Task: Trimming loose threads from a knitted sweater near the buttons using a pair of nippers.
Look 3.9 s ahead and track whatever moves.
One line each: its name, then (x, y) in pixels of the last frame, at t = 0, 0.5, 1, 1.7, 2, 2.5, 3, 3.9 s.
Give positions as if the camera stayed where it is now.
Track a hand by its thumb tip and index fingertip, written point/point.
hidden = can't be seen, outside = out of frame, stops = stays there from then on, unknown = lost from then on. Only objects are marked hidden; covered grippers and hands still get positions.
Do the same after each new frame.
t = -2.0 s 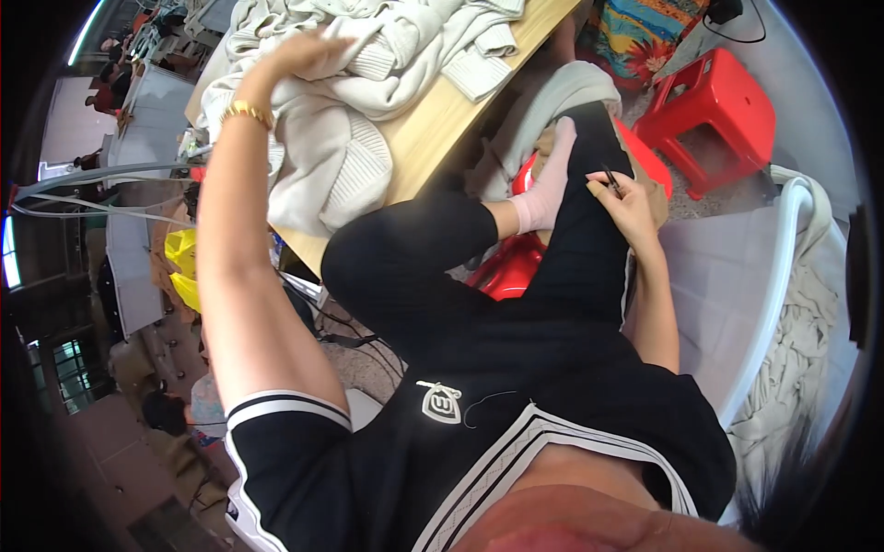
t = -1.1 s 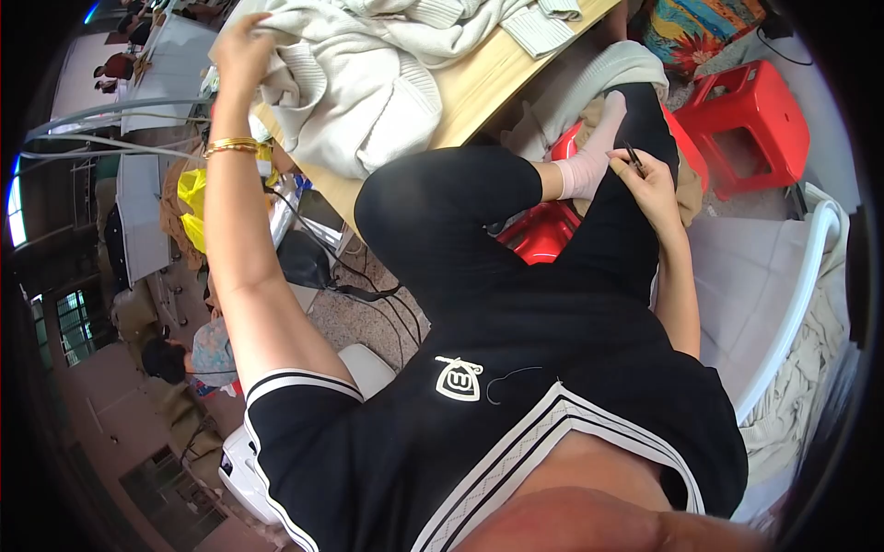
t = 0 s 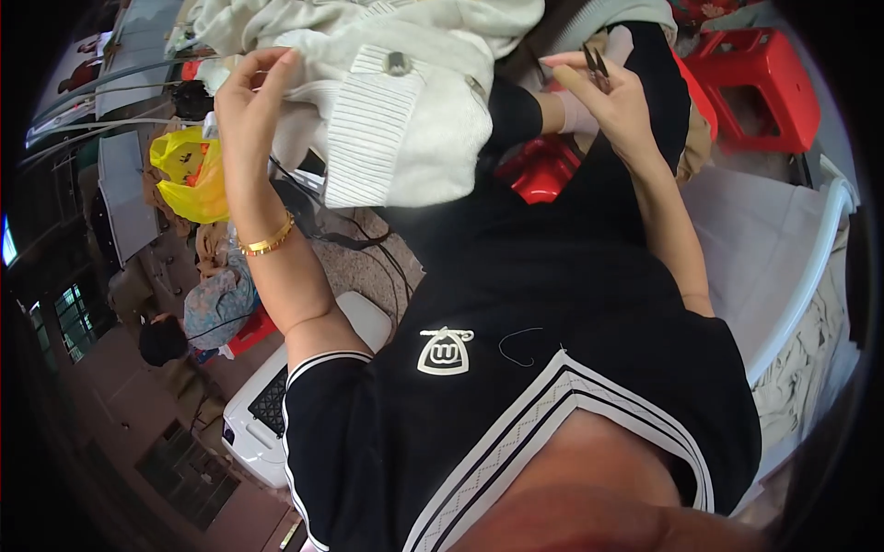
cream knitted sweater with buttons: (394, 97) (410, 110) (417, 114) (414, 125) (414, 122) (406, 125) (409, 124) (410, 139)
metal thread nippers: (595, 62) (540, 70) (534, 56) (510, 52) (522, 54) (428, 51) (420, 52) (400, 80)
left hand: (286, 57)/(284, 53) (371, 63)/(361, 42) (418, 64)/(417, 49) (392, 53)/(397, 31) (407, 60)/(406, 50) (378, 38)/(376, 36) (366, 37)/(364, 34) (345, 117)/(338, 111)
right hand: (556, 73)/(543, 60) (500, 83)/(490, 64) (488, 58)/(483, 37) (465, 54)/(460, 29) (478, 50)/(473, 25) (426, 63)/(417, 39) (422, 56)/(413, 36) (398, 93)/(373, 65)

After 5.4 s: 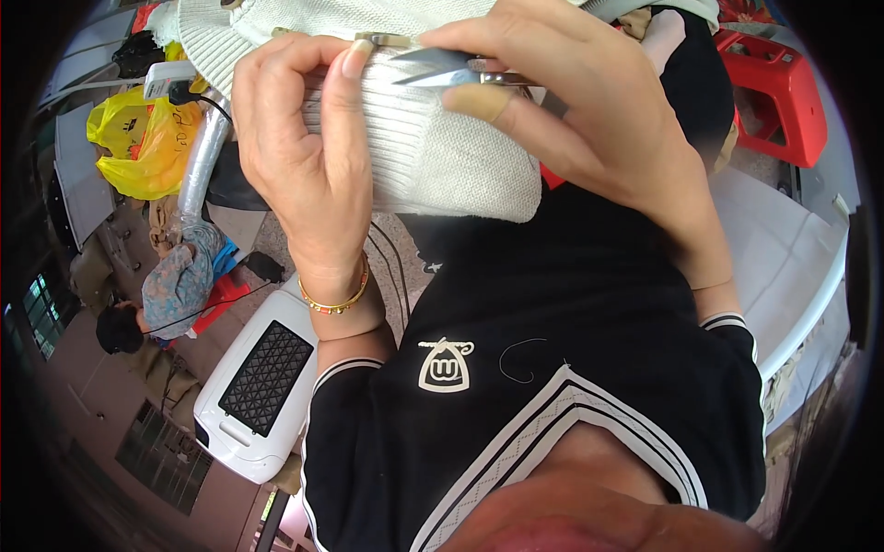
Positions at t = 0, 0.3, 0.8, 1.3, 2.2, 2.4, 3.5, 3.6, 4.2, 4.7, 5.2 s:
cream knitted sweater with buttons: (414, 117) (411, 113) (411, 106) (404, 107) (420, 103) (404, 100) (337, 96) (328, 96) (311, 102) (329, 100) (333, 123)
metal thread nippers: (463, 69) (439, 51) (417, 38) (442, 44) (489, 60) (465, 43) (317, 41) (309, 41) (298, 45) (323, 46) (410, 62)
left hand: (361, 51)/(345, 55) (353, 49)/(337, 53) (365, 45)/(340, 48) (234, 90)/(222, 94) (396, 90)/(339, 83) (372, 84)/(334, 77) (246, 54)/(238, 45) (245, 55)/(237, 46) (243, 62)/(233, 54) (236, 62)/(228, 57) (264, 171)/(218, 143)
right hand: (470, 103)/(450, 30) (442, 68)/(424, 12) (445, 22)/outside (480, 26)/outside (483, 107)/(462, 22) (462, 90)/(436, 13) (331, 66)/(300, 14) (319, 62)/(292, 17) (298, 63)/(294, 36) (328, 65)/(329, 45) (394, 114)/(354, 34)

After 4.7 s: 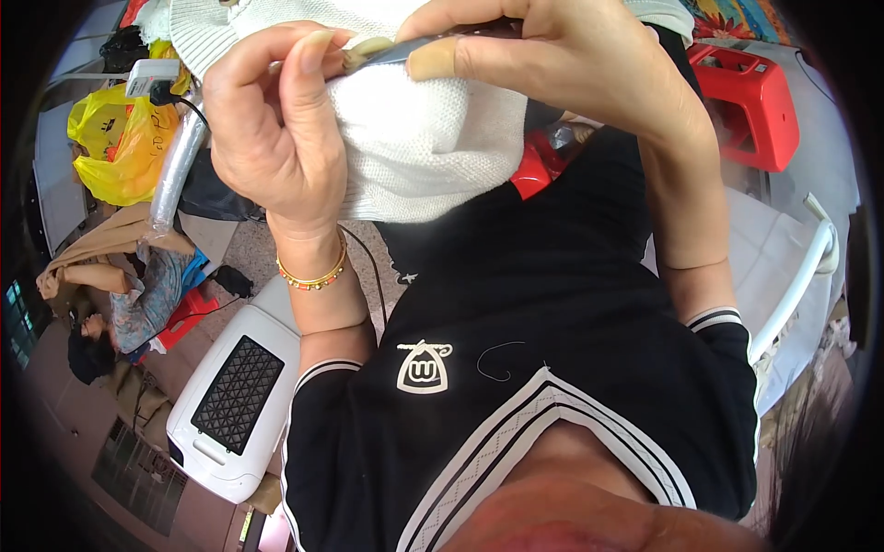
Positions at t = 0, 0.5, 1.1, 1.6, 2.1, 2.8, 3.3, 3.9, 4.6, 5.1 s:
cream knitted sweater with buttons: (421, 113) (397, 135) (355, 277) (378, 231) (428, 145) (392, 150) (387, 165) (386, 167) (389, 163) (389, 153)
metal thread nippers: (414, 48) (495, 85) (338, 147) hidden hidden (432, 136) (402, 138) (397, 142) (382, 133) (350, 112)
left hand: (310, 43)/(297, 35) (308, 180)/(259, 142) (313, 389)/(263, 407) (285, 385)/(238, 397) (342, 198)/(315, 173) (317, 122)/(303, 105) (317, 119)/(305, 102) (316, 120)/(307, 106) (308, 111)/(300, 103) (297, 108)/(284, 100)
right hand: (425, 72)/(415, 48) (471, 136)/(434, 40) (313, 183)/(275, 159) (317, 105)/(315, 80) outside (439, 165)/(385, 108) (433, 172)/(389, 102) (420, 159)/(375, 120) (413, 154)/(379, 100) (369, 104)/(358, 83)

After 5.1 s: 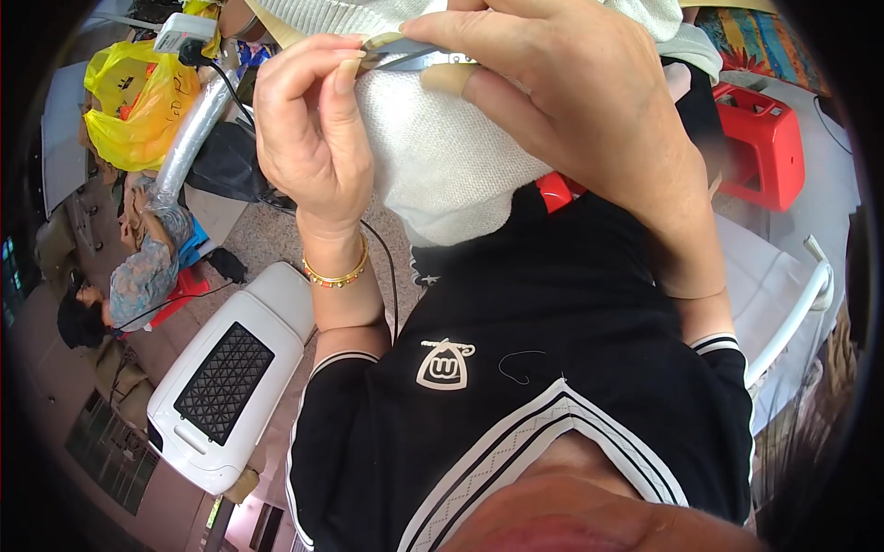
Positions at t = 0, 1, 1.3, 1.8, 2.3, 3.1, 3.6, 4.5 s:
cream knitted sweater with buttons: (435, 121) (453, 126) (455, 123) (452, 122) (440, 121) (445, 114) (445, 106) (457, 93)
metal thread nippers: (421, 57) (429, 40) (425, 34) (415, 39) (416, 46) (414, 37) (414, 26) (538, 124)
left hand: (347, 60)/(338, 48) (354, 53)/(344, 44) (360, 50)/(350, 41) (352, 48)/(345, 36) (335, 58)/(311, 18) (338, 47)/(309, 10) (353, 35)/outside (313, 109)/(303, 83)
right hand: (439, 56)/(440, 27) (489, 19)/(519, 23) (460, 5)/(509, 20) (438, 17)/(472, 22) (486, 50)/(497, 40) (472, 30)/(487, 22) (462, 18)/(482, 17) (550, 146)/(524, 111)

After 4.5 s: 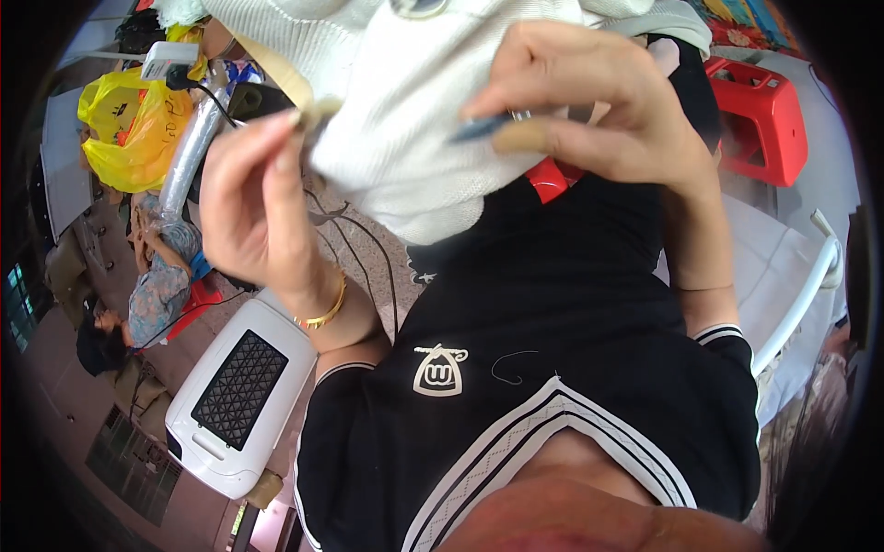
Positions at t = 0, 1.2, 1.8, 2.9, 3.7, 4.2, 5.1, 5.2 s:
cream knitted sweater with buttons: (414, 103) (456, 88) (466, 80) (455, 84) (448, 90) (445, 90) (459, 95) (464, 101)
metal thread nippers: (497, 124) outside outside (497, 4) (495, 6) (486, 3) (529, 44) (526, 70)
left hand: (283, 135)/(269, 115) (398, 8)/outside outside outside outside outside (413, 23)/outside (412, 30)/(426, 7)
right hand: (513, 144)/(479, 113) outside (532, 10)/outside (504, 15)/outside (505, 19)/outside (500, 16)/outside (532, 54)/(509, 16) (545, 72)/(516, 31)

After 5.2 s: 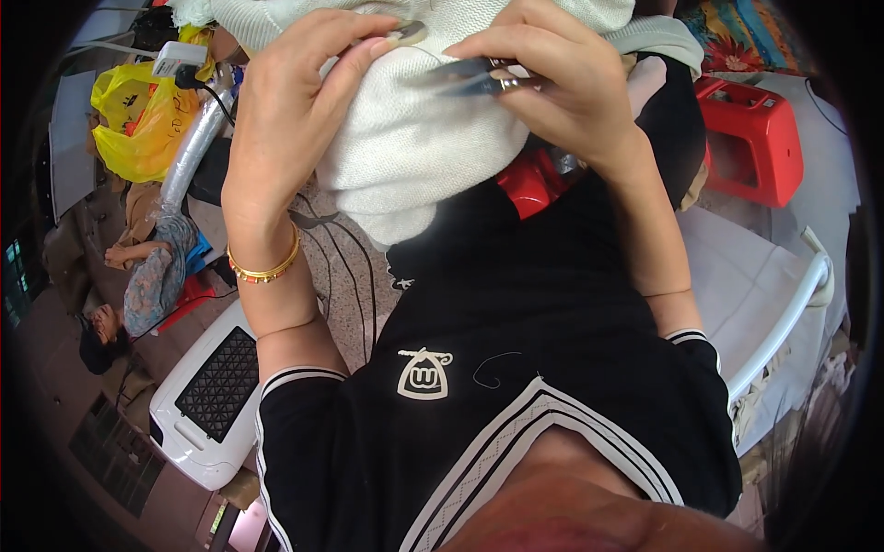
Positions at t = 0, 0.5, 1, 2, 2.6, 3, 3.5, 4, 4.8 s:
cream knitted sweater with buttons: (421, 110) (413, 153) (427, 156) (412, 124) (398, 129) (393, 127) (399, 127) (398, 132) (407, 140)
metal thread nippers: (477, 79) (500, 170) (519, 169) (468, 55) (408, 70) (402, 64) (396, 66) (413, 70) (480, 177)
left hand: (379, 46)/(393, 24) (365, 140)/(388, 94) (392, 138)/(397, 117) (312, 30)/(300, 15) (289, 42)/(269, 33) (293, 40)/(274, 30) (300, 41)/(285, 28) (293, 43)/(288, 34) (355, 248)/(352, 231)
right hand: (498, 80)/(465, 43) (497, 141)/(459, 114) (511, 131)/(486, 101) (481, 97)/(448, 12) (467, 76)/(431, 34) (470, 79)/(431, 39) (469, 79)/(435, 34) (467, 94)/(445, 42) (496, 169)/(457, 150)

